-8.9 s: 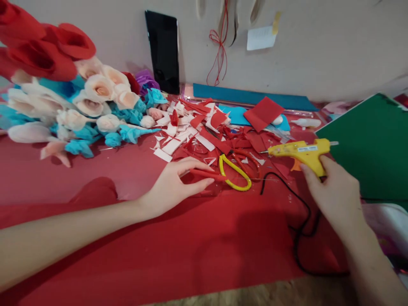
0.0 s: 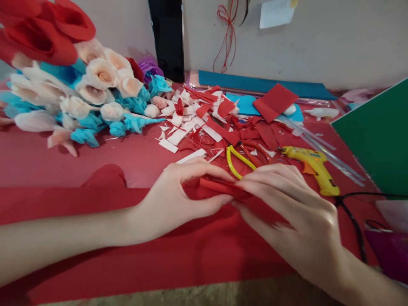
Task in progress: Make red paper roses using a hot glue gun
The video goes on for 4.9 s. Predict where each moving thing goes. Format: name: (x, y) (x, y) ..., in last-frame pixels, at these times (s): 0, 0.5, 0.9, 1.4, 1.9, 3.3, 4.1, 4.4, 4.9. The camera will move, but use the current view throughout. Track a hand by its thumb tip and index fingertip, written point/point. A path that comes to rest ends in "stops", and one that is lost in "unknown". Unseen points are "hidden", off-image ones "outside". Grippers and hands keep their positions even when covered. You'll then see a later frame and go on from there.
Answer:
red paper rose on a wire stem: (215, 188) (212, 187) (212, 188) (213, 188) (216, 194) (245, 171) (248, 171) (247, 173) (259, 191)
left hand: (228, 195)/(233, 182) (229, 195)/(233, 178) (231, 200)/(235, 175) (228, 198)/(233, 183) (227, 202)/(236, 188) (232, 197)/(231, 194) (233, 193)/(230, 191) (235, 197)/(230, 193) (236, 211)/(232, 195)
right hand: (240, 195)/(241, 192) (239, 197)/(236, 187) (243, 200)/(238, 186) (247, 200)/(250, 182) (243, 202)/(239, 194) (240, 201)/(244, 188) (246, 193)/(236, 183) (234, 213)/(235, 189) (239, 213)/(238, 204)

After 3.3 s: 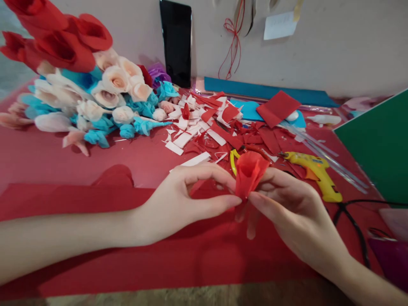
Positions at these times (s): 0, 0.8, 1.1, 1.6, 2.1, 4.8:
red paper rose on a wire stem: (250, 174) (252, 175) (252, 176) (263, 193) (272, 214) (221, 170)
left hand: (237, 198)/(237, 196) (238, 195)/(235, 193) (241, 199)/(235, 195) (242, 211)/(238, 196) (243, 234)/(258, 220) (172, 175)/(173, 179)
right hand: (245, 202)/(249, 190) (251, 195)/(242, 185) (239, 213)/(241, 191) (244, 213)/(244, 204) (248, 238)/(245, 232) (222, 185)/(220, 197)

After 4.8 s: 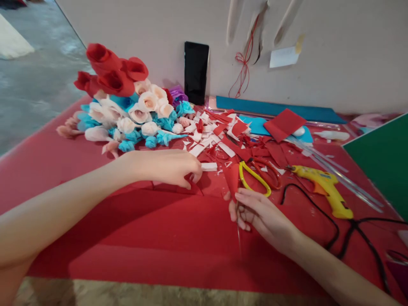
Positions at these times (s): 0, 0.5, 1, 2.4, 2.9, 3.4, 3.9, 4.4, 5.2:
red paper rose on a wire stem: (232, 179) (225, 186) (224, 187) (222, 189) (221, 189) (222, 188) (222, 187) (227, 191) (263, 221)
red paper petal: (190, 188) (190, 188) (190, 188) (195, 188) (196, 187) (199, 185) (201, 183) (211, 192) (248, 186)
left hand: (189, 182)/(189, 185) (186, 188)/(186, 189) (186, 188)/(189, 190) (196, 184)/(196, 191) (198, 182)/(196, 190) unknown
right hand: (233, 192)/(231, 203) (229, 202)/(230, 213) (228, 204)/(234, 216) (226, 205)/(230, 215) (225, 205)/(230, 216) (225, 205)/(232, 217) (226, 205)/(231, 216) (230, 206)/(229, 216) (254, 220)/(237, 211)

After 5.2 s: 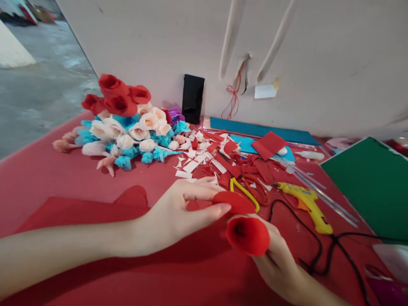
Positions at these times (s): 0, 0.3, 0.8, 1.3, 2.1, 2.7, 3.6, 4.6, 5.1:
red paper rose on a wire stem: (247, 235) (248, 229) (238, 214) (237, 201) (234, 203) (223, 236) (223, 233) (223, 230) (225, 225)
red paper petal: (233, 203) (225, 225) (222, 211) (224, 203) (222, 209) (225, 242) (225, 238) (224, 235) (225, 231)
left hand: (230, 206)/(244, 209) (222, 219)/(256, 213) (224, 221)/(252, 216) (223, 214)/(248, 213) (217, 216)/(244, 192) (226, 242)/(254, 225) (225, 237)/(232, 239) (225, 235)/(232, 240) (218, 219)/(234, 230)
right hand: (240, 234)/(225, 226) (244, 232)/(233, 233) (244, 227)/(244, 243) (241, 219)/(235, 243) (243, 223)/(241, 258) (239, 251)/(253, 281) (236, 238)/(254, 270) (236, 235)/(245, 260) (310, 199)/(308, 187)

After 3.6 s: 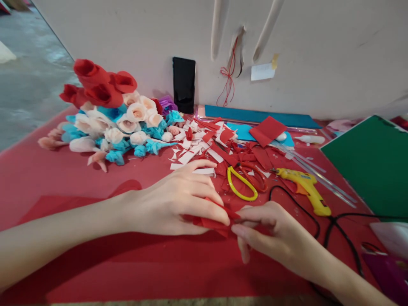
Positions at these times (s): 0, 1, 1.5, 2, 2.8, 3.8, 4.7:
yellow hot glue gun: (305, 183) (305, 183) (305, 180) (316, 177) (327, 168) (317, 171) (333, 166)
red paper rose on a wire stem: (217, 221) (217, 218) (217, 214) (211, 191) (203, 169) (197, 184) (213, 179)
red paper petal: (218, 226) (217, 223) (217, 219) (212, 193) hidden hidden hidden
left hand: (218, 226)/(225, 227) (217, 223)/(226, 228) (210, 208)/(226, 218) (211, 191)/(221, 187) (210, 173)/(213, 165) (202, 190)/(206, 187) (218, 182)/(220, 177)
right hand: (230, 225)/(248, 256) (230, 223)/(240, 247) (308, 183)/(307, 171) (319, 185)/(325, 179) (306, 184)/(334, 189) (298, 184)/(317, 189) (307, 178)/(332, 175)

